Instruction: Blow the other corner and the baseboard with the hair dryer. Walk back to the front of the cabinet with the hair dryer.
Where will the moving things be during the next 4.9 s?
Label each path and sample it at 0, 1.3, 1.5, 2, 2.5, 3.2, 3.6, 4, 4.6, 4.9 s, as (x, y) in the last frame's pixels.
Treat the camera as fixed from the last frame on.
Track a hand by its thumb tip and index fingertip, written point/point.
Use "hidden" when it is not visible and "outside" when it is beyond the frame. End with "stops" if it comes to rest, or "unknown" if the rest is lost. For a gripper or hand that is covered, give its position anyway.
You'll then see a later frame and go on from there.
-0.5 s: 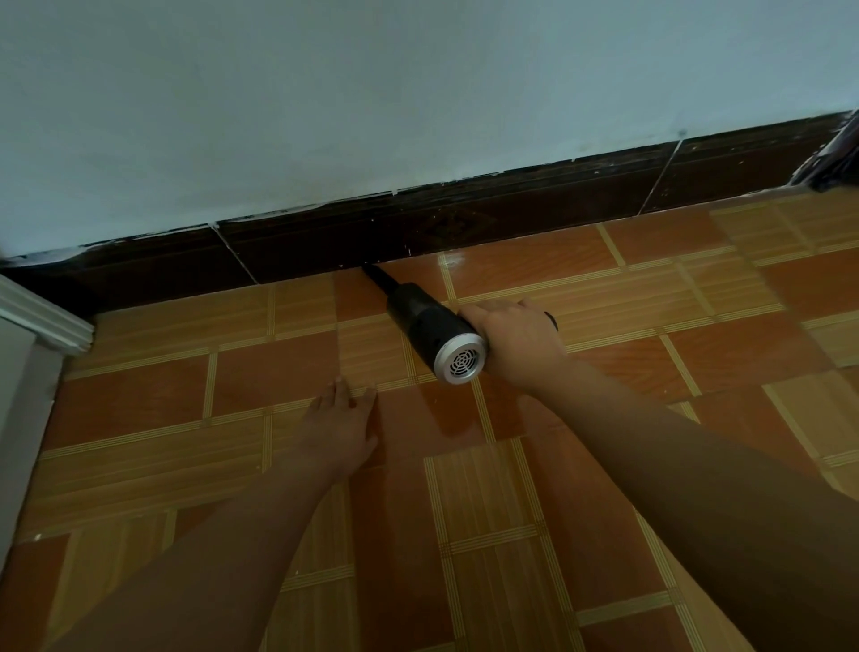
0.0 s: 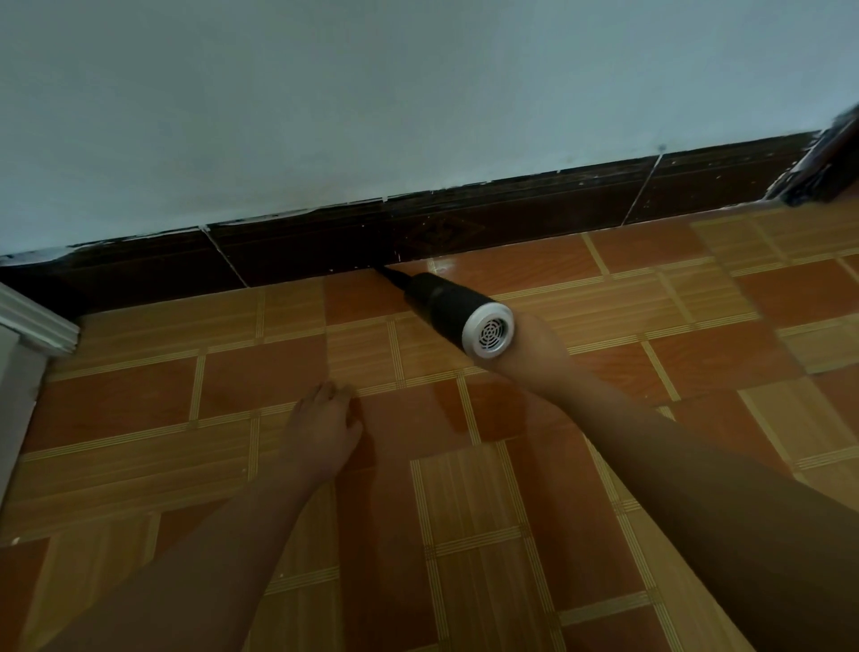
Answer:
black handheld blower (hair dryer) with narrow nozzle: (448, 307) (715, 170) (729, 181) (727, 204) (733, 181) hidden hidden hidden hidden hidden
left hand: (357, 413)/(349, 375) (442, 148)/(440, 110) (446, 165)/(449, 117) (452, 191)/(459, 140) (455, 175)/(459, 123) unknown
right hand: (461, 351)/(472, 327) outside/(705, 244) outside/(705, 254) outside/(780, 296) outside/(747, 254) unknown

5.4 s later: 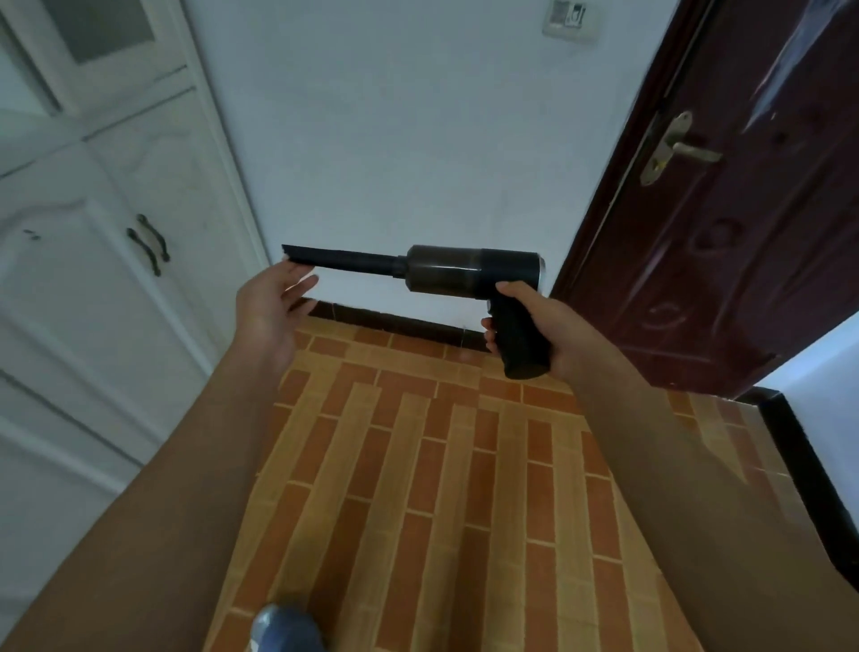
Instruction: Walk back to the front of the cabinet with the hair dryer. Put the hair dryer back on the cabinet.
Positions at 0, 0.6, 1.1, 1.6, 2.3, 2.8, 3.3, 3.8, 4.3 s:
black handheld blower (hair dryer) with narrow nozzle: (456, 272) (235, 334) (32, 488) outside outside outside outside outside outside
left hand: (295, 271)/(303, 261) outside outside outside outside outside outside outside outside
right hand: (491, 288)/(483, 309) (290, 343)/(289, 368) (123, 473)/(139, 490) (107, 509)/(131, 521) outside outside outside outside outside

